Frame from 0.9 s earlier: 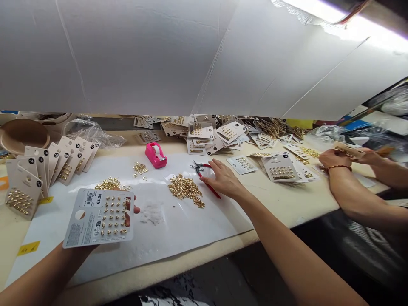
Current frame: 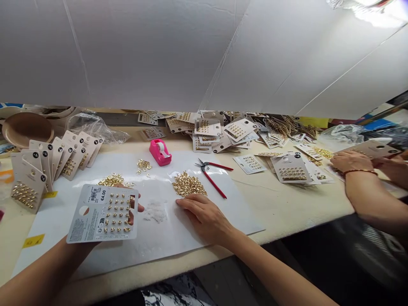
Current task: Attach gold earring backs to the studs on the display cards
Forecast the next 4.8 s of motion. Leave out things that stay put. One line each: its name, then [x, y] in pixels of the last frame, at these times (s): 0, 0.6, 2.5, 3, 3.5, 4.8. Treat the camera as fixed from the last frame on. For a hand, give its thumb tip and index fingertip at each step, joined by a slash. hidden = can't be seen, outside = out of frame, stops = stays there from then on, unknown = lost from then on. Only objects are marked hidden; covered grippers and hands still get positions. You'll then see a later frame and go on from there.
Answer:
earring display card with gold studs: [103, 212] hidden hidden hidden [105, 214] [110, 221]
red-handled pliers: [212, 172] [212, 172] [199, 208] [199, 212] [201, 216] [157, 215]
right hand: [187, 208]/[177, 203] [182, 201]/[173, 198] [205, 217]/[193, 195] [206, 223]/[196, 201] [205, 227]/[198, 204] [161, 225]/[158, 197]

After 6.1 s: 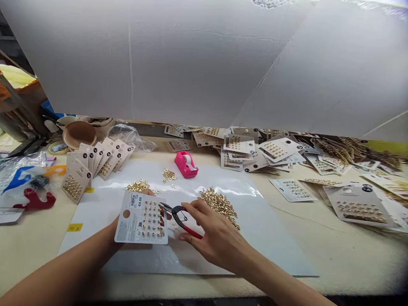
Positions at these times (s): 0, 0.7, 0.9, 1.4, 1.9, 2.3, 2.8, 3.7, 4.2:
earring display card with gold studs: [142, 218] [139, 206] [140, 205] [139, 205] [138, 206] [139, 207] [143, 213] [146, 218] [145, 218]
red-handled pliers: [183, 218] [248, 198] [252, 199] stops
left hand: [146, 198]/[167, 208] [134, 193]/[156, 198] [134, 191]/[154, 196] [133, 193]/[155, 195] [130, 194]/[151, 195] [133, 195]/[155, 197] [140, 198]/[162, 206] [149, 203]/[164, 204] [144, 201]/[168, 204]
right hand: [182, 234]/[181, 209] [245, 192]/[246, 189] [214, 206]/[207, 209] [198, 211]/[194, 213] [195, 209]/[188, 209] [192, 202]/[195, 210] [174, 204]/[174, 208] [165, 205]/[161, 207] [167, 206]/[161, 206]

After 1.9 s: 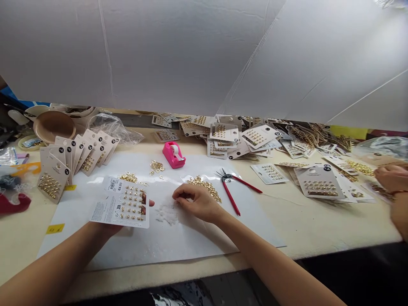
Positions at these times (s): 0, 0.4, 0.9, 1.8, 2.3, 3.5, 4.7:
earring display card with gold studs: [122, 201] [122, 202] [127, 209] [130, 213] [130, 213] [134, 213] [139, 220]
left hand: [113, 190]/[136, 189] [115, 191]/[139, 190] [124, 193]/[147, 199] [134, 197]/[150, 197] [128, 196]/[154, 196] [142, 193]/[150, 197] [149, 207]/[143, 208]
right hand: [181, 199]/[174, 199] [178, 192]/[181, 200] [159, 196]/[158, 201] [150, 198]/[145, 200] [151, 199]/[145, 200] [156, 199]/[151, 191] [155, 203]/[148, 191]

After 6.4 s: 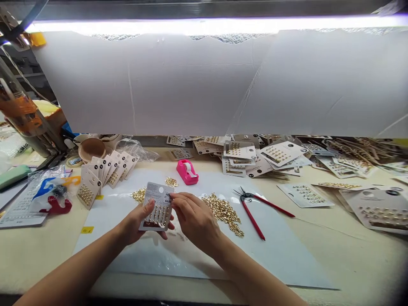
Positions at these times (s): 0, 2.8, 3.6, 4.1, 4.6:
earring display card with gold studs: [157, 207] [84, 183] stops
earring display card with gold studs: [240, 150] [240, 150] [256, 149] [178, 228] [144, 174]
left hand: [155, 200]/[170, 208] [112, 205]/[108, 186] [168, 238]/[169, 223] [179, 237]/[178, 223] [148, 183]/[145, 169]
right hand: [177, 205]/[169, 204] [293, 210]/[290, 208] [276, 147]/[281, 150] [191, 201]/[188, 201] [178, 197]/[174, 201]

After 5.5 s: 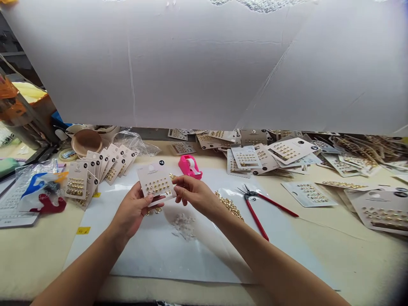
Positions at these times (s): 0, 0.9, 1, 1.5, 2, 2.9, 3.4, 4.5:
earring display card with gold studs: [157, 183] [137, 172] [138, 173] [143, 175] [151, 177] [161, 188] [165, 192] [174, 199]
left hand: [157, 194]/[156, 179] [142, 183]/[136, 172] [145, 184]/[138, 172] [149, 186]/[141, 172] [152, 189]/[149, 179] [164, 201]/[156, 186] [172, 203]/[160, 188] [172, 208]/[168, 188]
right hand: [174, 188]/[170, 186] [164, 199]/[158, 200] [164, 198]/[159, 201] [162, 202]/[155, 200] [170, 197]/[162, 197] [189, 197]/[185, 197] [182, 203]/[178, 206] [178, 210]/[172, 208]

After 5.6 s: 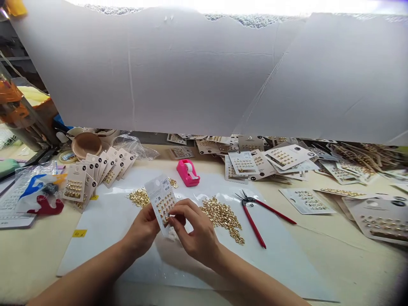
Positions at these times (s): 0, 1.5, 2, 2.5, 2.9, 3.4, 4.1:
earring display card with gold studs: [162, 202] hidden hidden [154, 205] [154, 206] [154, 206] [159, 209]
red-handled pliers: [256, 209] [246, 236] [233, 234] [231, 239] [230, 240] [229, 242] [215, 246]
right hand: [174, 219]/[169, 217] [253, 242]/[244, 223] [243, 246]/[236, 231] [245, 252]/[232, 231] [236, 256]/[230, 231] [234, 256]/[229, 235] [214, 258]/[212, 225]

